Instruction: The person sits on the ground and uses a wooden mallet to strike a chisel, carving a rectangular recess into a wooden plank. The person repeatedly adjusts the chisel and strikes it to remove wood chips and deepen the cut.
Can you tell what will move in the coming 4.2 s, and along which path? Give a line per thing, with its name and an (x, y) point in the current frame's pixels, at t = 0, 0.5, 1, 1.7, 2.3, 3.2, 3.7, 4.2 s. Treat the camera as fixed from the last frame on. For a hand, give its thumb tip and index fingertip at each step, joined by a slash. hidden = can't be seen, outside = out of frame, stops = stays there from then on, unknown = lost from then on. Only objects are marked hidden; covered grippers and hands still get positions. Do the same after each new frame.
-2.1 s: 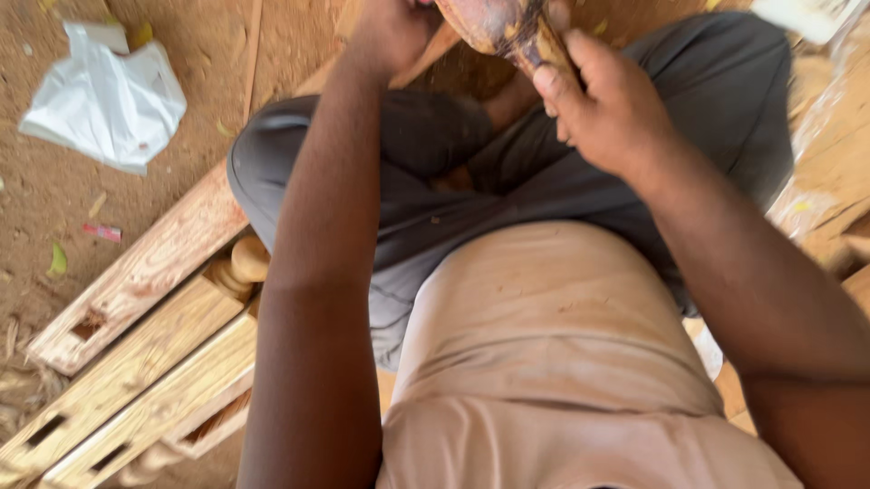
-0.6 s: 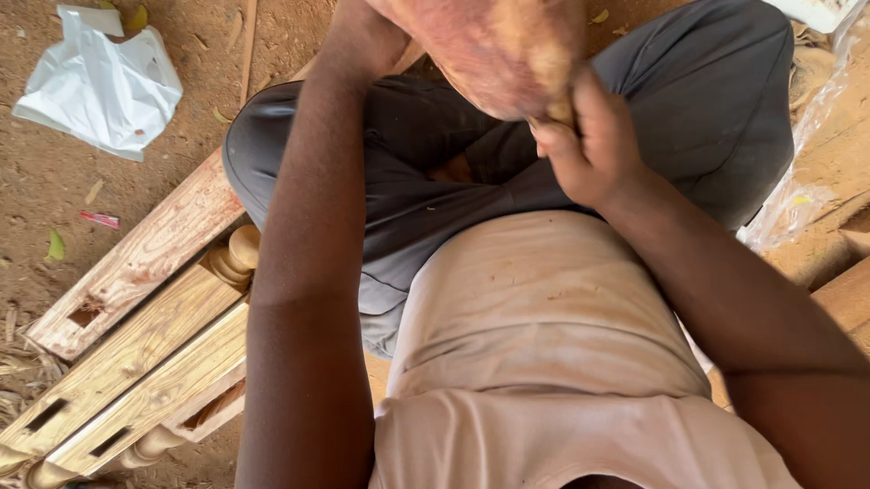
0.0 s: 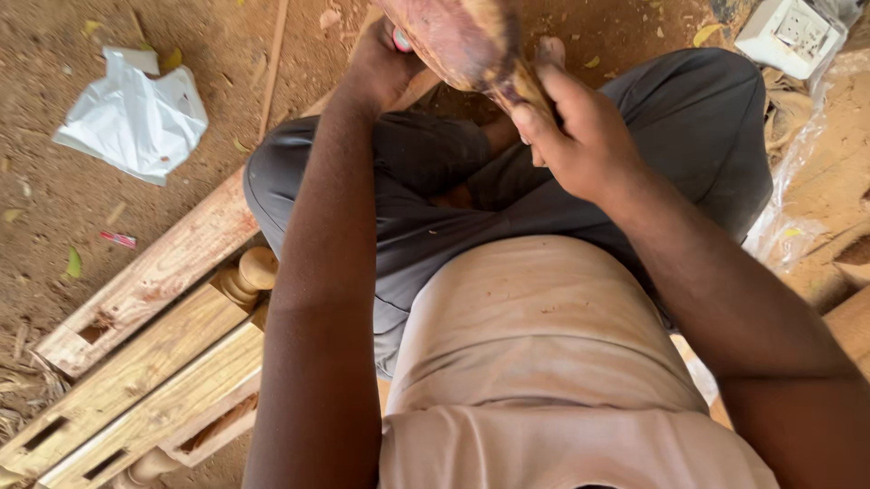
wooden mallet: (473, 43) (513, 77) (555, 75) (495, 76) (479, 61) (586, 87) (497, 57) (481, 30)
red-handled chisel: (402, 41) (418, 42) (404, 24) hidden hidden (407, 23) (415, 28) (422, 33)
right hand: (518, 121)/(522, 83) (547, 148)/(538, 150) (589, 150)/(578, 156) (538, 131)/(539, 121) (530, 128)/(530, 105) (600, 155)/(593, 144) (514, 96)/(543, 51) (510, 86)/(538, 67)

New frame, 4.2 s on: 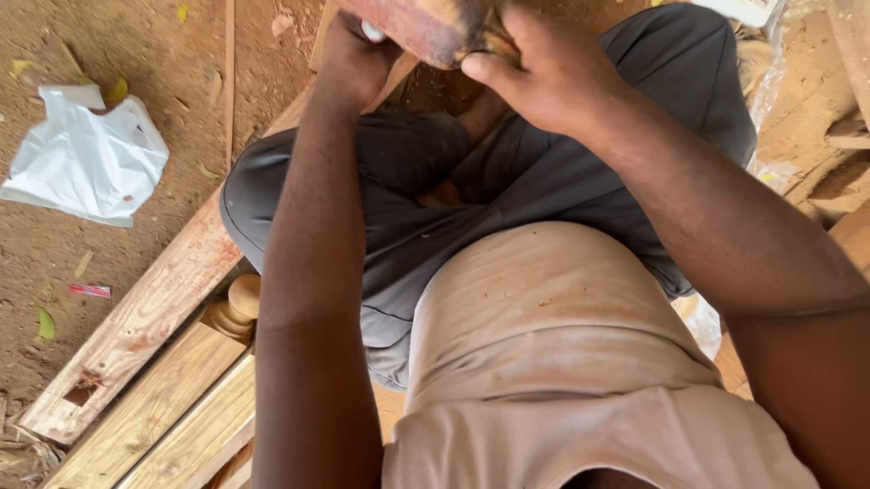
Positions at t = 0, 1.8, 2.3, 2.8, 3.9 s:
wooden mallet: (432, 24) (472, 61) (479, 74) (442, 59) (445, 53)
right hand: (471, 80)/(497, 54) (498, 94)/(513, 88) (503, 100)/(506, 66) (472, 92)/(492, 64) (490, 92)/(492, 97)

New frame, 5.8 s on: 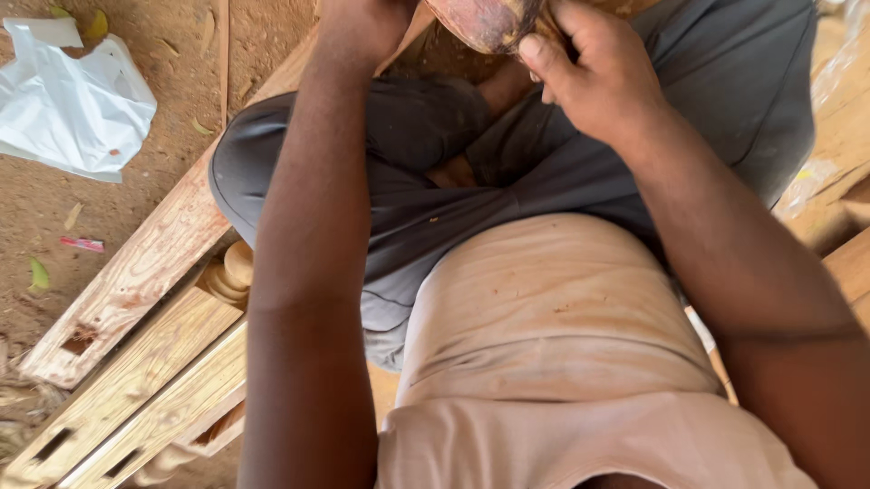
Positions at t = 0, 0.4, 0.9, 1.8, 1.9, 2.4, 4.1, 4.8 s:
wooden mallet: (495, 20) (465, 12) (504, 9) (473, 7) outside outside (498, 24) (509, 8)
red-handled chisel: hidden outside outside outside outside outside hidden (357, 7)
right hand: (525, 51)/(540, 54) (516, 56)/(525, 44) (520, 54)/(514, 33) (530, 60)/(530, 46) (534, 57)/(530, 40) (513, 38)/(511, 55) (532, 57)/(522, 37) (545, 51)/(538, 67)

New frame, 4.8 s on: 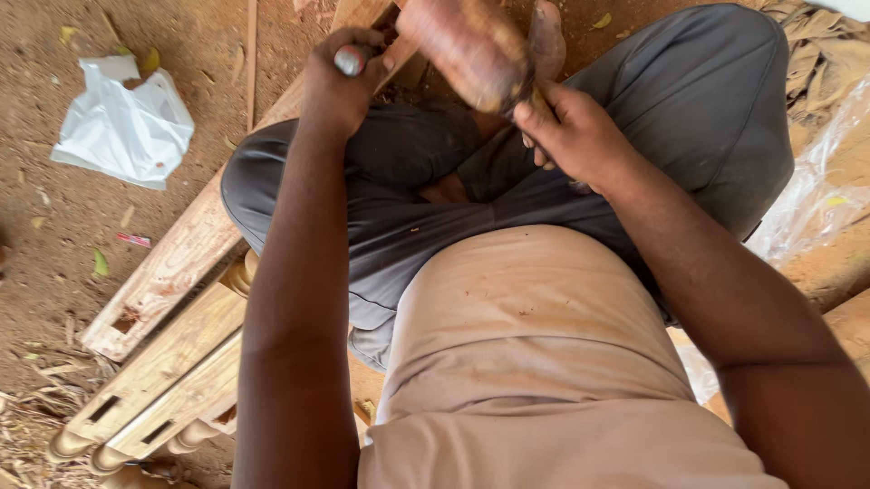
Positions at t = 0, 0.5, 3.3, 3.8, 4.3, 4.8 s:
wooden mallet: (478, 62) (518, 45) (448, 76) (440, 65) (421, 55) (380, 52)
red-handled chisel: (352, 60) (265, 50) hidden (383, 33) hidden hidden
left hand: (393, 65)/(380, 51) outside/(278, 1) (413, 42)/(414, 36) (429, 45)/(433, 22) (431, 53)/(414, 7) (416, 48)/(416, 17)
right hand: (510, 102)/(512, 112) (528, 82)/(519, 102) (487, 112)/(495, 73) (485, 118)/(482, 76) (483, 130)/(496, 99) (463, 134)/(466, 54)

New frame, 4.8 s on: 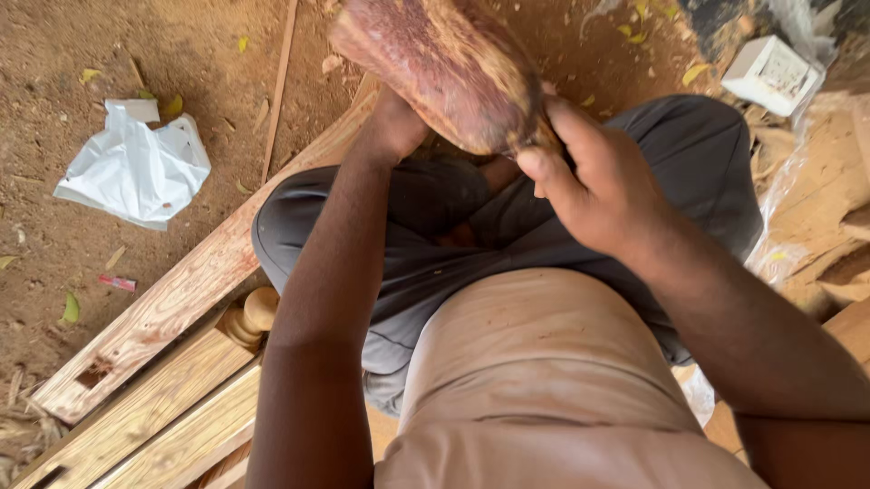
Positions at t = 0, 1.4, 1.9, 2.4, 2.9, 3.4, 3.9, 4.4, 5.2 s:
wooden mallet: (459, 82) (629, 138) (627, 133) (626, 131) (554, 121) (467, 99) (451, 101) (567, 147) (770, 102)
red-handled chisel: hidden (397, 82) (396, 83) (425, 81) (430, 84) (428, 83) (426, 81) (423, 80) (465, 98)
left hand: (449, 97)/(452, 73) (436, 91)/(416, 85) (435, 88)/(418, 85) (453, 89)/(439, 82) (459, 91)/(449, 87) (448, 92)/(440, 64) (448, 101)/(442, 79) (448, 83)/(431, 64) (503, 84)/(487, 71)
right hand: (525, 151)/(525, 93) (658, 186)/(649, 190) (658, 185)/(649, 188) (655, 183)/(650, 187) (572, 163)/(572, 152) (524, 158)/(529, 149) (511, 160)/(513, 127) (559, 216)/(576, 136) (821, 93)/(774, 130)

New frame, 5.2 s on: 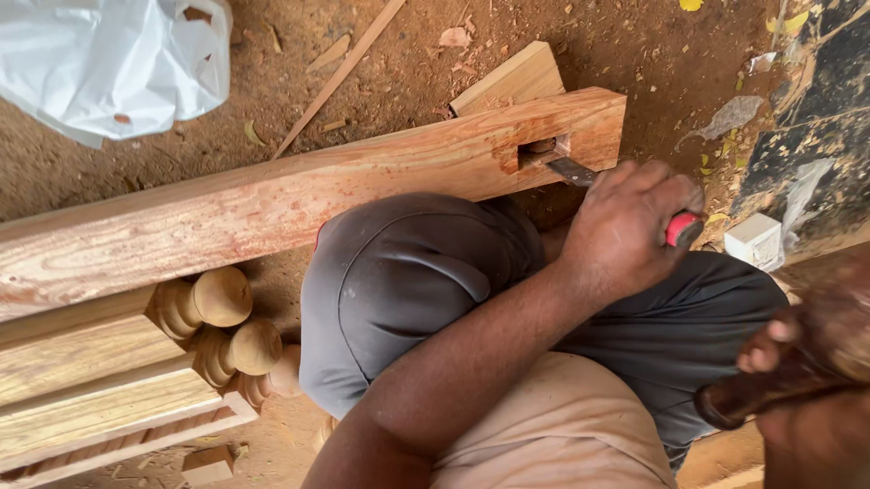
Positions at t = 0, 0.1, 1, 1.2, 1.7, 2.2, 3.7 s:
wooden mallet: (822, 342) (843, 372) (844, 304) (745, 234) (787, 236) (843, 242) outside
red-handled chisel: (625, 200) (625, 195) (609, 169) (606, 171) (608, 178) (608, 176) (632, 196)
left hand: (686, 227)/(688, 209) (691, 219)/(686, 206) (684, 184)/(675, 171) (684, 186)/(676, 166) (680, 186)/(672, 170) (671, 184)/(669, 170) (702, 217)/(697, 192)
right hand: outside/(801, 352) outside/(832, 364) (844, 325)/(805, 310) (769, 294)/(752, 285) (796, 292)/(776, 274) (818, 322)/(789, 287) outside

